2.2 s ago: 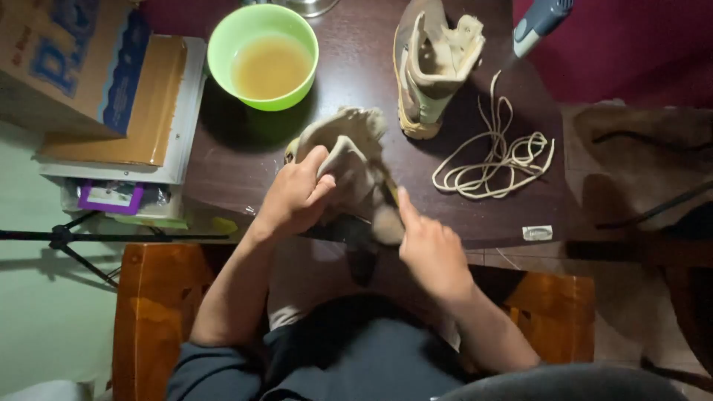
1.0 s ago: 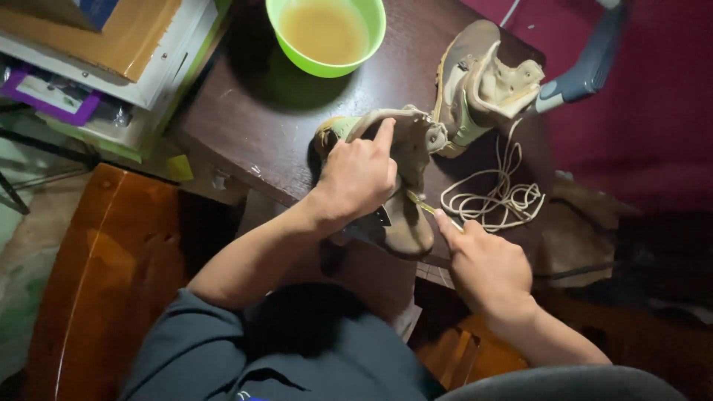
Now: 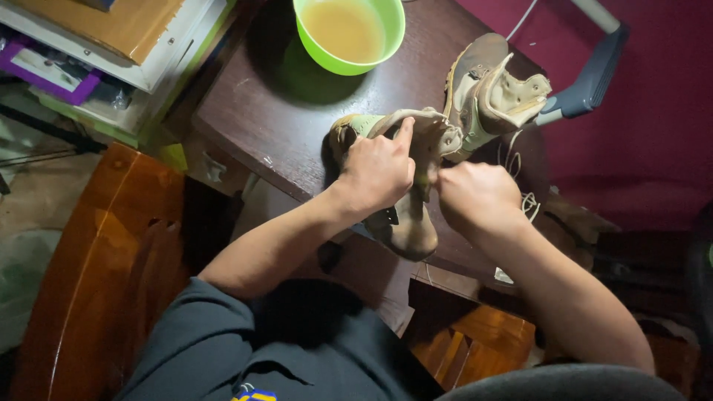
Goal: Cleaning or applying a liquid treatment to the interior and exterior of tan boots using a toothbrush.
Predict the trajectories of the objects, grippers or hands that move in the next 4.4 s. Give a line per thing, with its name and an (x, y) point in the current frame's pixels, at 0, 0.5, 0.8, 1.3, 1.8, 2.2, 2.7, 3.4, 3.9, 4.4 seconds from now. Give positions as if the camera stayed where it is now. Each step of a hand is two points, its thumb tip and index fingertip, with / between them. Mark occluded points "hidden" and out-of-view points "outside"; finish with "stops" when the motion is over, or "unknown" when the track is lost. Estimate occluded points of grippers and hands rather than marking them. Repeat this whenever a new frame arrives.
tan boot: (408, 189) (406, 191) (405, 196) (405, 203) (402, 185) stops
yellow toothbrush: (438, 188) (436, 176) (456, 165) (459, 170) (469, 172) (458, 194) (461, 192) (454, 182) (449, 174) (458, 189)
left hand: (402, 161)/(409, 121) (401, 161)/(409, 123) (402, 160)/(410, 123) (437, 139)/(438, 131) (451, 127)/(443, 119) (453, 123)/(438, 122) (452, 118)/(435, 125) stops
right hand: (454, 192)/(454, 201) (482, 197)/(457, 188) (502, 204)/(471, 175) (507, 200)/(470, 169) (518, 210)/(480, 177) (509, 231)/(469, 198) (510, 225)/(468, 201) (458, 178)/(462, 184) (490, 183)/(483, 189) (514, 211)/(467, 192)

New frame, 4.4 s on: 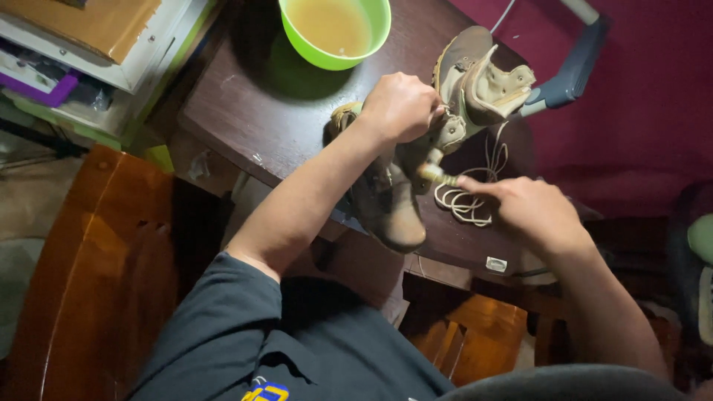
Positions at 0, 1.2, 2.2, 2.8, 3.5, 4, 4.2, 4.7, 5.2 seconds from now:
tan boot: (393, 178) (395, 175) (360, 176) (388, 195) (388, 187) (377, 186) (383, 186) (386, 191) (380, 184)
yellow toothbrush: (448, 179) (490, 139) (429, 171) (422, 114) (398, 28) (385, 190) (382, 197) (387, 190) (376, 197)
left hand: (439, 106)/(428, 115) (436, 107)/(426, 115) (330, 127)/(332, 100) (375, 184)/(382, 150) (374, 146)/(357, 160) (371, 144)/(357, 158) (367, 142)/(352, 156) stops
right hand: (503, 199)/(457, 183) (513, 194)/(499, 149) (418, 218)/(426, 165) (431, 159)/(429, 100) (426, 49)/(406, 29) (398, 210)/(400, 205) (396, 208)/(409, 221) (399, 202)/(413, 209) (389, 199)/(398, 208)

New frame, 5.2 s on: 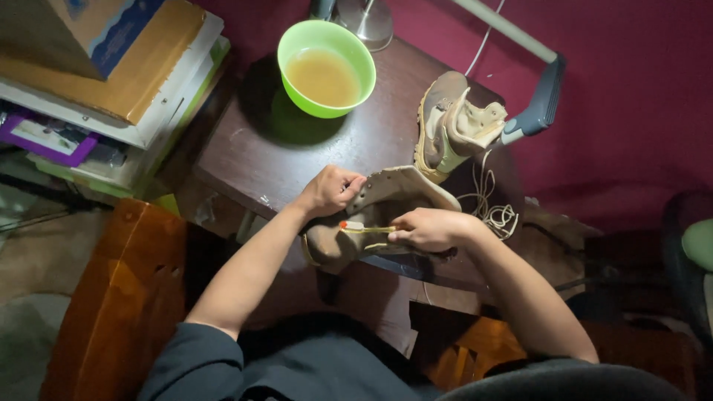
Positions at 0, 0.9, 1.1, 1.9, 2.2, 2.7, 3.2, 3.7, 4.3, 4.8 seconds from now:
yellow toothbrush: (375, 228) (357, 78) (360, 82) (373, 66) (378, 72) (375, 78) (380, 74) (422, 78) (381, 198) (382, 191)
left hand: (362, 179)/(346, 195) (354, 172)/(346, 189) (354, 172)/(345, 189) (356, 174)/(347, 195) (358, 175)/(350, 194) (373, 198)/(372, 184) (385, 180)/(379, 169) (375, 156)/(377, 173) (378, 150)/(366, 178) (375, 149)/(363, 176)
right hand: (388, 229)/(397, 238) (380, 80)/(382, 83) (381, 81)/(381, 83) (398, 76)/(390, 59) (402, 87)/(392, 77) (394, 95)/(383, 86) (402, 89)/(393, 92) (443, 101)/(422, 98) (421, 198)/(393, 192) (423, 200)/(395, 183)

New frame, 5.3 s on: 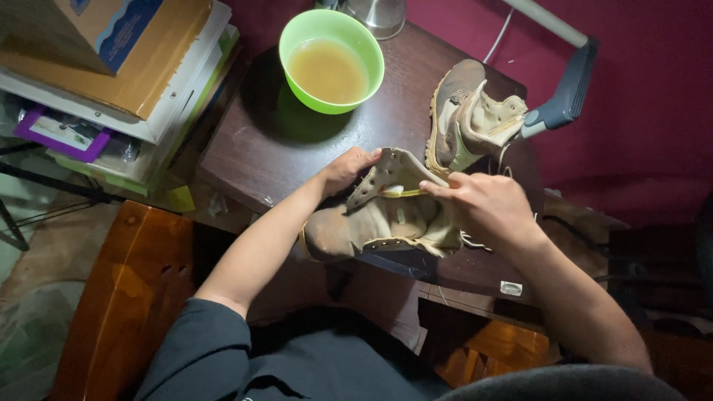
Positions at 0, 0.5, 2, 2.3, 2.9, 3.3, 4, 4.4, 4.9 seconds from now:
tan boot: (384, 212) (385, 216) (385, 199) stops
yellow toothbrush: (412, 193) (429, 186) (424, 183) (419, 171) (429, 180) (438, 158) (453, 167) (460, 165) (465, 156)
left hand: (388, 150)/(374, 182) (386, 151)/(374, 178) (379, 169)/(385, 173) (388, 157)/(378, 188) (386, 164)/(393, 188) (384, 167)/(392, 187) (380, 160)/(390, 176) stops
right hand: (456, 201)/(430, 191) (475, 190)/(444, 182) (456, 185)/(443, 184) (452, 172)/(442, 177) (458, 185)/(446, 184) (472, 165)/(465, 161) (494, 174)/(481, 171) (505, 171)/(500, 174) (509, 169)/(502, 168)

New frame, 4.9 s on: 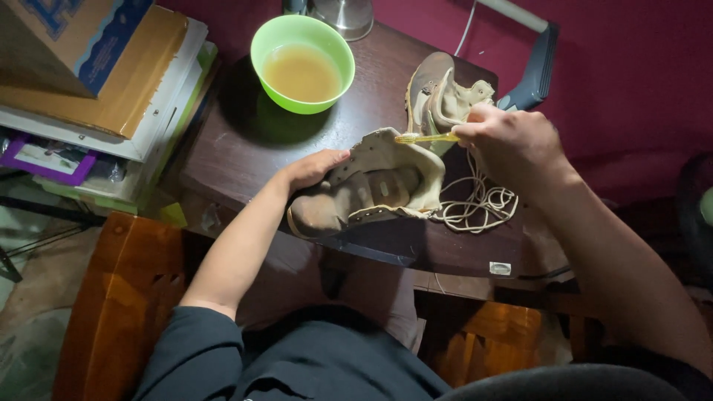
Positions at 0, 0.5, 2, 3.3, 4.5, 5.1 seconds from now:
tan boot: (369, 187) (370, 188) (381, 196) (377, 199) (369, 223) (374, 225)
yellow toothbrush: (432, 138) (447, 142) (453, 185) (429, 234) (439, 200) hidden
left hand: (355, 153)/(367, 170) (353, 155)/(367, 166) (404, 162)/(414, 161) (398, 156)/(416, 156) (383, 166)/(388, 166) (407, 162)/(410, 170)
right hand: (475, 146)/(468, 145) (482, 147)/(478, 151) (502, 198)/(462, 194) (470, 259)/(443, 238) (487, 208)/(460, 205) (454, 200)/(433, 186)

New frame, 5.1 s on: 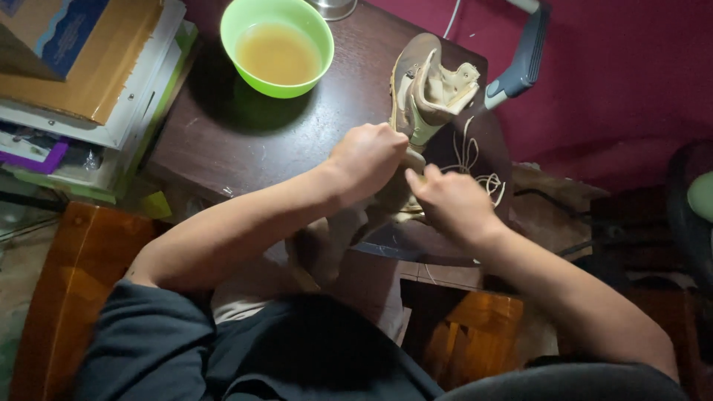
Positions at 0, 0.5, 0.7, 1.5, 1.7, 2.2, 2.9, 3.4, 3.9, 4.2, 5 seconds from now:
tan boot: (351, 217) (348, 208) (346, 205) (347, 208) (346, 206) (346, 204) (345, 190) (347, 197) stops
yellow toothbrush: hidden hidden hidden hidden hidden hidden hidden hidden (419, 195) (429, 177) (428, 191)
left hand: (385, 151)/(388, 160) (384, 149)/(383, 159) (382, 139)/(382, 148) (388, 150)/(389, 157) (389, 152)/(392, 158) (387, 151)/(387, 153) (362, 130)/(373, 131) (368, 153)/(380, 140) (375, 144)/(383, 143) stops
right hand: (434, 191)/(413, 176) (419, 189)/(414, 184) (407, 194)/(408, 192) (416, 187)/(412, 183) (416, 178)/(416, 178) (419, 189)/(414, 185) (423, 184)/(412, 173) (395, 183)/(418, 204) (452, 220)/(421, 197) (460, 201)/(437, 185) (461, 214)/(440, 197)

